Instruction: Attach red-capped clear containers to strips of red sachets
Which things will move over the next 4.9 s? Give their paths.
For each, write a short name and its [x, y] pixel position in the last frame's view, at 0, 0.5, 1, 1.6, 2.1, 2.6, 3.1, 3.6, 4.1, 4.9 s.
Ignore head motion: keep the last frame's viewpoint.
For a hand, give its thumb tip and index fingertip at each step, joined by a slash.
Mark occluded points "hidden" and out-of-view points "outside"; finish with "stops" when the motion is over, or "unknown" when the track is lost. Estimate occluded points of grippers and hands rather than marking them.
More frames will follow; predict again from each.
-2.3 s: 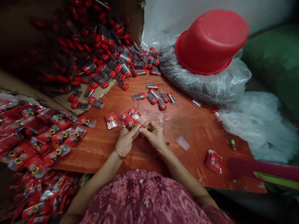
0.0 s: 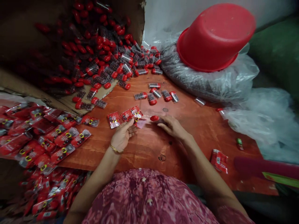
red-capped clear container: [158, 119] [151, 133] [150, 128] [141, 126] [128, 124] hidden hidden hidden hidden hidden
red printed sachet sleeve: [137, 117] [141, 126] [141, 120] [135, 119] [123, 119] hidden hidden hidden hidden hidden
red-capped clear container: [152, 99] [152, 99] [152, 99] [152, 99] [152, 99] [157, 112] [155, 117] [158, 118] [158, 118] [159, 128]
red printed sachet sleeve: hidden hidden hidden hidden hidden hidden [126, 114] [135, 116] [137, 117] [135, 120]
left hand: [136, 118]/[134, 121] [139, 124]/[139, 126] [148, 126]/[144, 123] [142, 120]/[144, 124] [127, 120]/[130, 125] [112, 120]/[113, 117] [129, 117]/[129, 116] [133, 120]/[131, 118] [136, 117]/[135, 120] [134, 118]/[132, 121]
right hand: [158, 124]/[154, 121] [154, 132]/[152, 135] [152, 129]/[148, 127] [145, 128]/[147, 127] [134, 119]/[137, 123] [153, 116]/[153, 110] [151, 121]/[149, 118] [139, 117]/[140, 124] [144, 120]/[140, 125] [158, 133]/[157, 125]

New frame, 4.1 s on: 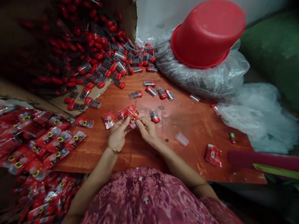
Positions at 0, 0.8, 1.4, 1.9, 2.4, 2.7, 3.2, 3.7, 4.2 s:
red-capped clear container: [155, 116] [155, 126] [144, 132] [140, 125] [130, 118] [49, 133] hidden hidden hidden
red printed sachet sleeve: [132, 116] [131, 120] [134, 121] [130, 117] [124, 114] [43, 138] hidden hidden hidden
red-capped clear container: [162, 93] [162, 93] [162, 93] [162, 93] [162, 93] [161, 93] [150, 112] [151, 107] [151, 106]
red printed sachet sleeve: hidden hidden hidden hidden hidden hidden hidden [121, 113] [130, 113]
left hand: [132, 117]/[131, 120] [129, 118]/[128, 120] [135, 122]/[134, 123] [136, 120]/[134, 119] [128, 118]/[130, 119] [48, 133]/[66, 128] [127, 118]/[126, 115] [122, 114]/[124, 112] [130, 115]/[131, 118]
right hand: [140, 120]/[136, 125] [155, 131]/[154, 124] [143, 137]/[141, 130] [140, 130]/[141, 125] [134, 119]/[137, 118] [158, 96]/[160, 91] [148, 116]/[149, 110] [147, 112]/[145, 110] [134, 111]/[134, 119]

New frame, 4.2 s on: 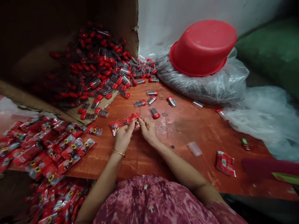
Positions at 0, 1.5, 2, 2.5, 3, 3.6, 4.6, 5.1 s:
red-capped clear container: [155, 113] [147, 130] [144, 125] [141, 126] [136, 125] hidden hidden hidden
red-capped clear container: [152, 100] [152, 100] [152, 100] [152, 100] [152, 100] [150, 99] [158, 119] [158, 119]
left hand: [135, 122]/[136, 125] [140, 124]/[138, 125] [141, 122]/[142, 125] [140, 121]/[141, 123] [138, 122]/[141, 129] [69, 135]/[83, 131] [133, 122]/[133, 116] [138, 119]/[138, 122]
right hand: [139, 118]/[139, 126] [149, 131]/[146, 130] [142, 126]/[142, 126] [139, 126]/[143, 127] [137, 127]/[139, 127] [147, 102]/[147, 99] [136, 118]/[134, 121] [140, 121]/[140, 123]

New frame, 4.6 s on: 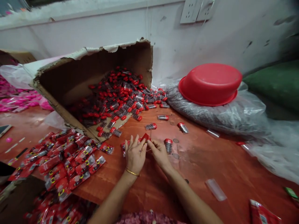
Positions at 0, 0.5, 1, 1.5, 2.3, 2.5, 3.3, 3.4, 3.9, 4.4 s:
red-capped clear container: [168, 146] [168, 146] [168, 146] [166, 155] [158, 161] [158, 161] [156, 155] [157, 154] [153, 154] [148, 151]
red printed sachet sleeve: [145, 139] [149, 140] [148, 142] [148, 144] [148, 145] [149, 147] [149, 141] [150, 143] [146, 142] [144, 145]
left hand: [144, 145]/[144, 138] [150, 143]/[148, 145] [150, 146]/[147, 149] [147, 144]/[144, 146] [149, 144]/[149, 151] [149, 147]/[148, 155] [153, 149]/[152, 154] [155, 150]/[154, 152] [152, 147]/[154, 152] [148, 148]/[154, 153]
right hand: [147, 141]/[145, 143] [151, 144]/[151, 146] [154, 145]/[153, 149] [168, 155]/[163, 154] [160, 163]/[155, 163] [160, 162]/[156, 163] [159, 158]/[155, 153] [160, 157]/[157, 153] [154, 155]/[153, 153] [148, 155]/[152, 155]

